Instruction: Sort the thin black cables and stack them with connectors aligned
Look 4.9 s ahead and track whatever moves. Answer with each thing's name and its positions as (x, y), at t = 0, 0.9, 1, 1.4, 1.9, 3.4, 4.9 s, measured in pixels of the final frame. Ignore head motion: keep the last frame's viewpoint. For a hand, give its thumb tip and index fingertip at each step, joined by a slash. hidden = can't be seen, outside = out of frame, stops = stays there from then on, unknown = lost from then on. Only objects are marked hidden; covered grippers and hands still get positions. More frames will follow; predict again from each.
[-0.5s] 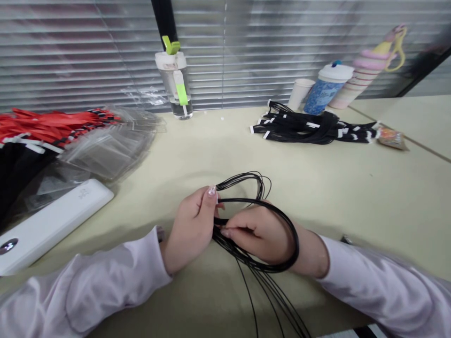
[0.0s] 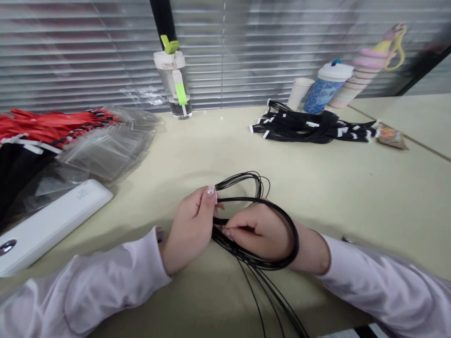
looped bundle of thin black cables with white connectors: (249, 225) (250, 228) (250, 226) (250, 227) (249, 217) (254, 250) (252, 251)
left hand: (214, 187)/(219, 207) (215, 188)/(219, 206) (215, 187)/(219, 206) (218, 187)/(220, 208) (215, 184)/(219, 203) (224, 198)/(223, 224) (222, 193)/(221, 219)
right hand: (228, 230)/(242, 245) (228, 232)/(238, 244) (229, 230)/(235, 239) (231, 228)/(238, 235) (290, 177)/(286, 179) (242, 206)/(242, 213) (243, 212)/(242, 216)

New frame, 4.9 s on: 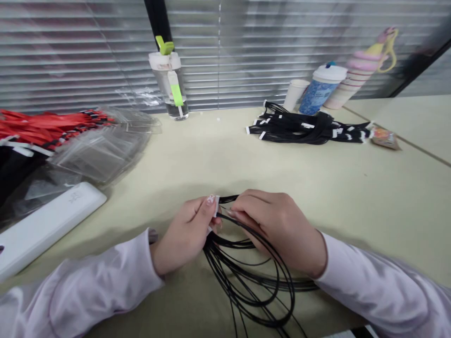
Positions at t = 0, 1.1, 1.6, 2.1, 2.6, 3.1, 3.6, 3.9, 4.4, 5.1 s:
looped bundle of thin black cables with white connectors: (247, 253) (245, 221) (249, 225) (250, 231) (251, 237) (249, 242) (249, 241) (246, 245) (246, 225) (247, 226)
left hand: (216, 195)/(216, 221) (209, 185)/(214, 203) (215, 188)/(218, 209) (217, 190)/(220, 212) (219, 193)/(221, 218) (220, 199)/(223, 220) (222, 198)/(225, 220) (223, 200)/(223, 224) (210, 186)/(215, 204) (210, 189)/(216, 207)
right hand: (237, 215)/(237, 218) (234, 231)/(257, 244) (248, 223)/(254, 232) (302, 156)/(311, 103) (249, 201)/(253, 207) (241, 205)/(246, 216) (242, 205)/(245, 212) (239, 205)/(239, 212) (254, 233)/(285, 245) (228, 232)/(236, 246)

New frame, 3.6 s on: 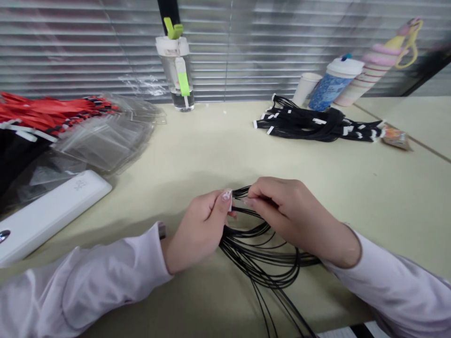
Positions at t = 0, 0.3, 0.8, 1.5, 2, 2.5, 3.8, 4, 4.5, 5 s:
looped bundle of thin black cables with white connectors: (258, 237) (255, 241) (255, 221) (256, 221) (256, 220) (257, 220) (257, 213) (263, 227) (262, 238) (261, 239)
left hand: (231, 193)/(233, 215) (233, 195)/(231, 218) (219, 179)/(222, 198) (219, 182)/(224, 201) (214, 182)/(223, 199) (212, 184)/(221, 201) (212, 177)/(220, 195) (221, 182)/(225, 202) (223, 187)/(224, 210) (224, 188)/(222, 214)
right hand: (252, 200)/(254, 207) (249, 200)/(248, 207) (263, 229)/(296, 242) (236, 227)/(243, 241) (241, 233)/(245, 242) (245, 230)/(245, 240) (328, 165)/(317, 141) (322, 168)/(325, 128) (270, 203)/(268, 209) (265, 206)/(262, 214)

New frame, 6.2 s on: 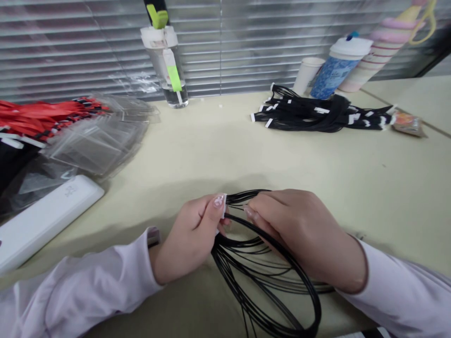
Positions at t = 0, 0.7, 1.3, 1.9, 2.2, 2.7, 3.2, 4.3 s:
looped bundle of thin black cables with white connectors: (259, 253) (259, 245) (252, 225) (257, 224) (254, 222) (256, 226) (256, 226) (255, 237)
left hand: (223, 197)/(225, 225) (223, 190)/(223, 217) (213, 180)/(218, 203) (214, 183)/(220, 204) (215, 181)/(220, 202) (217, 182)/(221, 204) (217, 185)/(221, 208) (220, 190)/(224, 212)
right hand: (253, 215)/(261, 227) (247, 217)/(250, 209) (239, 236)/(252, 251) (259, 228)/(267, 239) (297, 174)/(288, 156) (288, 165)/(285, 145) (332, 123)/(405, 74) (251, 205)/(258, 218)

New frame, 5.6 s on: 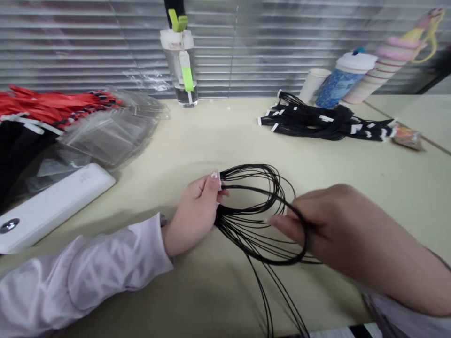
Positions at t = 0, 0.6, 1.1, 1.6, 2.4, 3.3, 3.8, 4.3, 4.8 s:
looped bundle of thin black cables with white connectors: (256, 214) (257, 214) (263, 218) (261, 235) (262, 236) (262, 238) (260, 220) (260, 222) (260, 214)
left hand: (220, 175)/(224, 194) (221, 174)/(224, 195) (223, 176)/(226, 197) (226, 182)/(224, 210) (228, 183)/(225, 211) (229, 182)/(228, 208) (225, 178)/(225, 199) (226, 178)/(228, 200) (223, 176)/(226, 196)
right hand: (272, 219)/(316, 234) (260, 223)/(267, 237) (362, 166)/(348, 153) (268, 204)/(264, 208) (269, 215)/(267, 218) (261, 212)/(265, 210) (244, 232)/(255, 245) (243, 232)/(249, 240) (295, 201)/(300, 205)

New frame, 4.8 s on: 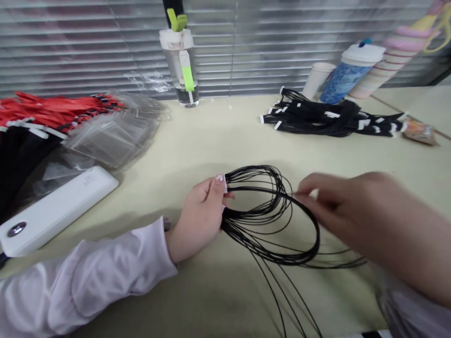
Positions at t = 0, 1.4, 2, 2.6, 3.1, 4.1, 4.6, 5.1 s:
looped bundle of thin black cables with white connectors: (265, 216) (265, 238) (266, 234) (265, 233) (265, 234) (262, 222) (262, 215) (269, 226)
left hand: (225, 177)/(229, 197) (235, 191)/(236, 217) (232, 184)/(233, 209) (233, 187)/(234, 211) (230, 185)/(230, 209) (221, 178)/(225, 201) (216, 176)/(221, 200) (227, 179)/(228, 202)
right hand: (300, 202)/(306, 206) (262, 202)/(264, 215) (273, 206)/(277, 200) (283, 208)/(268, 215) (272, 215)/(265, 205) (243, 233)/(262, 251) (258, 227)/(263, 239) (380, 155)/(359, 121)

